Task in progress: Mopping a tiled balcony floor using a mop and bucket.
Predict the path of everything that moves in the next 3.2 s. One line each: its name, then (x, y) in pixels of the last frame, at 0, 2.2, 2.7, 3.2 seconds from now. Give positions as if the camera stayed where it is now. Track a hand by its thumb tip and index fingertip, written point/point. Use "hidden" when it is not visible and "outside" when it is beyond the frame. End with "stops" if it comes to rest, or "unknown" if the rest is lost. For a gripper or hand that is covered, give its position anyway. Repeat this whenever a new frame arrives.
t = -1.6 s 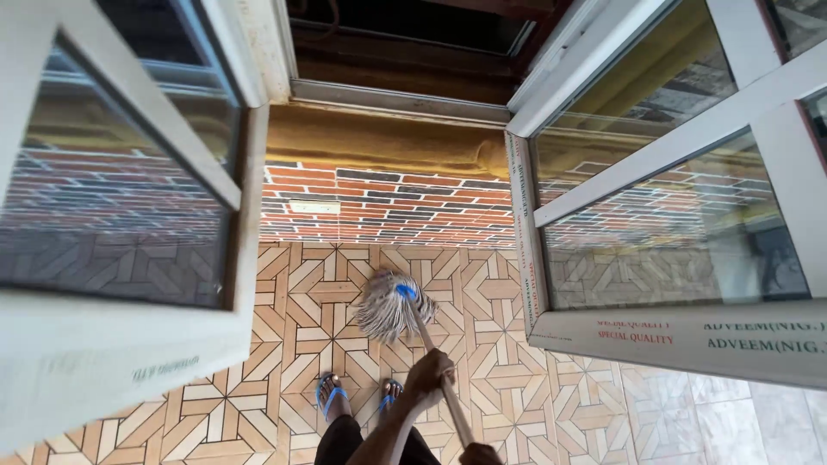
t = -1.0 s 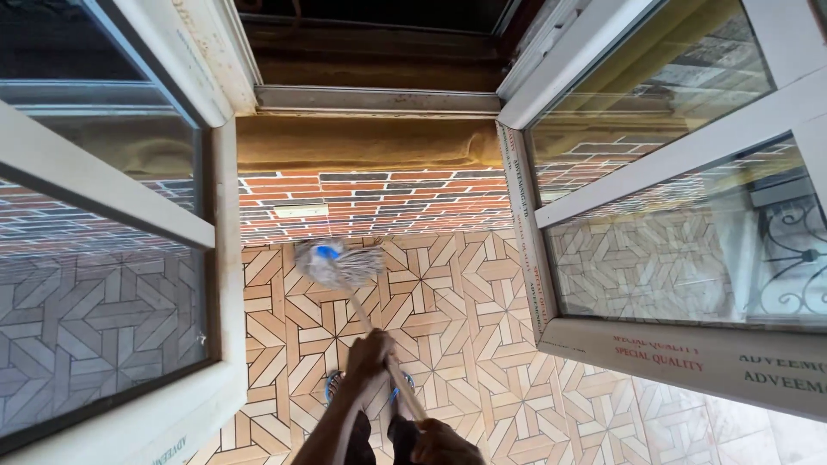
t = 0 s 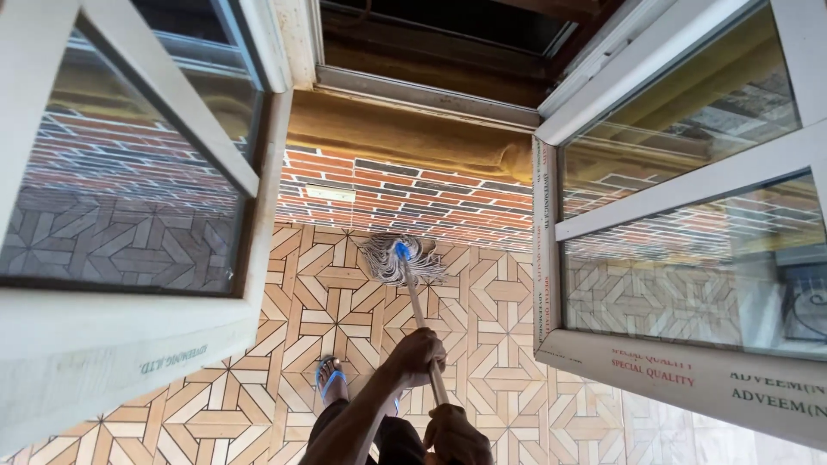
string mop with metal handle: (417, 310) (294, 266) (303, 296) (181, 293)
left hand: (437, 364)/(431, 367) (327, 300)/(320, 299) (339, 336)/(339, 335) (266, 308)/(258, 316)

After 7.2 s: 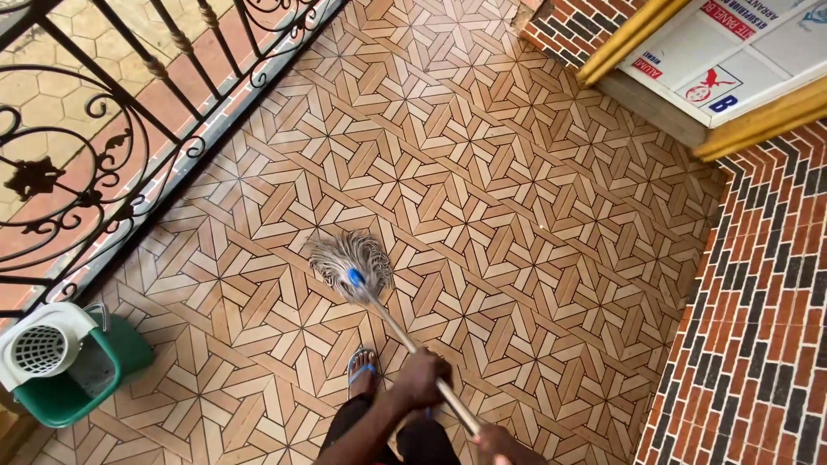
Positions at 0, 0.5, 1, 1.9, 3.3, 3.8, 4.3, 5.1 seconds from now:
string mop with metal handle: (397, 331) (427, 346) (360, 319) (289, 345) outside outside outside outside
left hand: (446, 389)/(443, 386) (454, 389)/(446, 387) (412, 347)/(407, 347) (350, 340)/(340, 343) outside outside outside outside

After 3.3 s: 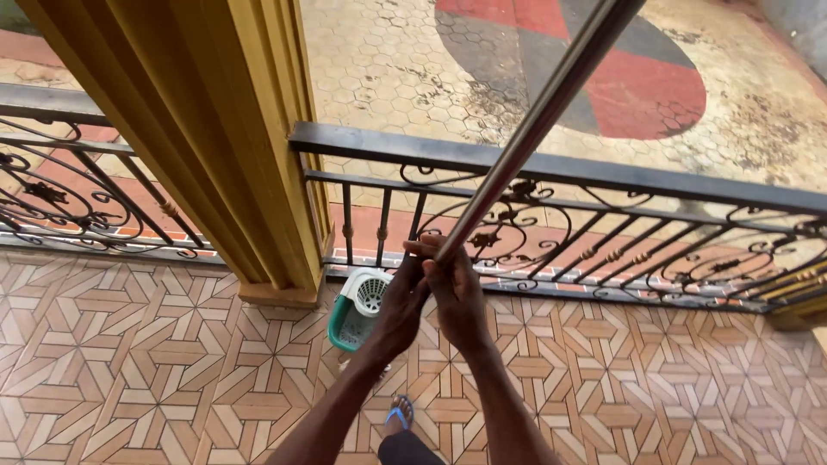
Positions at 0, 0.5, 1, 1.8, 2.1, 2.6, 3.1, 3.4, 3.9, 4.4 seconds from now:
string mop with metal handle: (433, 269) (418, 241) (371, 319) (356, 338) (361, 352) (356, 297) (359, 332) (374, 285) (368, 222) (385, 200)
left hand: (431, 276)/(434, 254) (412, 245)/(420, 238) (365, 330)/(370, 316) (362, 346)/(367, 342) (341, 368)/(344, 348) (361, 319)/(359, 310) (344, 353)/(344, 330) (366, 327)/(367, 300) (375, 234)/(380, 224) (396, 208)/(403, 188)
right hand: (429, 264)/(428, 239) (404, 238)/(402, 228) (362, 316)/(363, 310) (347, 337)/(347, 334) (356, 352)/(357, 349) (326, 281)/(336, 279) (353, 326)/(358, 326) (357, 264)/(365, 264) (355, 221)/(359, 202) (373, 196)/(378, 174)

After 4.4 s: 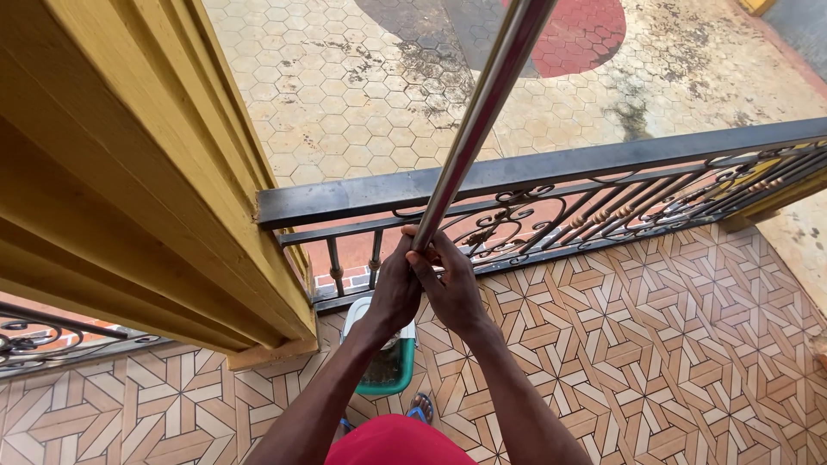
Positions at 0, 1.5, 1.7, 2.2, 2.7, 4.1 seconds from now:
string mop with metal handle: (417, 252) (422, 276) (416, 290) (414, 272) (406, 291) (325, 447)
left hand: (429, 256)/(430, 231) (434, 290)/(429, 287) (445, 275)/(433, 265) (432, 276)/(436, 265) (422, 277)/(422, 280) (326, 428)/(340, 427)
right hand: (409, 256)/(407, 229) (411, 232)/(418, 265) (418, 242)/(417, 274) (400, 243)/(417, 267) (385, 273)/(403, 277) (336, 434)/(329, 408)

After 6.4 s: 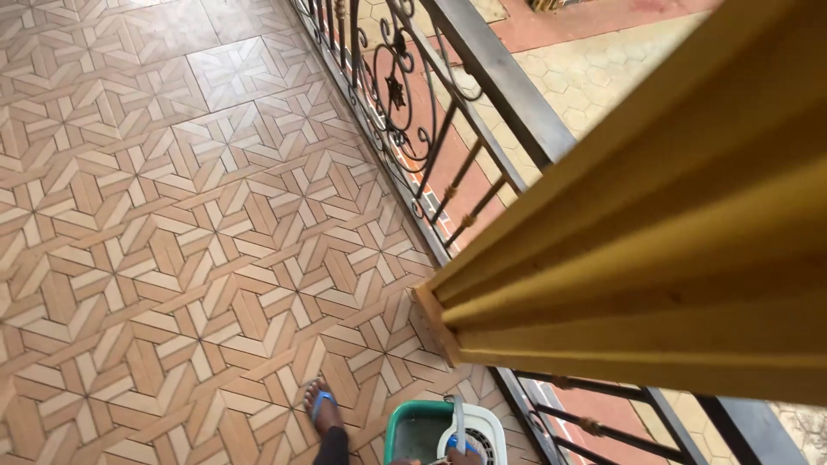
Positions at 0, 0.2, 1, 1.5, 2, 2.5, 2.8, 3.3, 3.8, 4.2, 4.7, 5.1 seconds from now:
string mop with metal handle: hidden hidden (372, 352) (312, 277) (309, 153) (404, 58) (436, 72) (423, 94) (414, 125) (427, 185) (626, 391) outside
green bucket with white wringer: hidden (484, 456) (432, 290) (346, 198) outside stops

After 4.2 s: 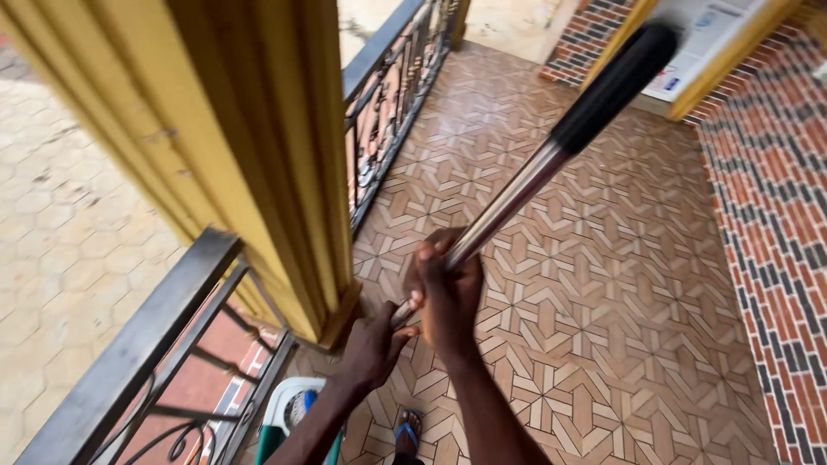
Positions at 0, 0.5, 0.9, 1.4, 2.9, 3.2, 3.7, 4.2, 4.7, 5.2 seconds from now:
string mop with metal handle: (403, 314) (556, 185) (534, 142) (465, 194) (408, 241) (405, 249) (409, 238) (408, 238) (454, 234) (478, 217)
left hand: (413, 327)/(402, 315) (558, 208)/(532, 209) (527, 173)/(516, 166) (479, 219)/(469, 225) (445, 260)/(442, 265) (438, 270)/(434, 275) (445, 260)/(442, 262) (443, 257)/(440, 263) (489, 267)/(484, 268) (503, 260)/(498, 262)
right hand: (424, 252)/(432, 258) (662, 86)/(645, 98) (598, 75)/(605, 92) (559, 141)/(564, 164) (491, 208)/(499, 221) (477, 207)/(488, 218) (490, 209)/(497, 222) (481, 200)/(492, 211) (536, 204)/(542, 222) (539, 213)/(542, 228)

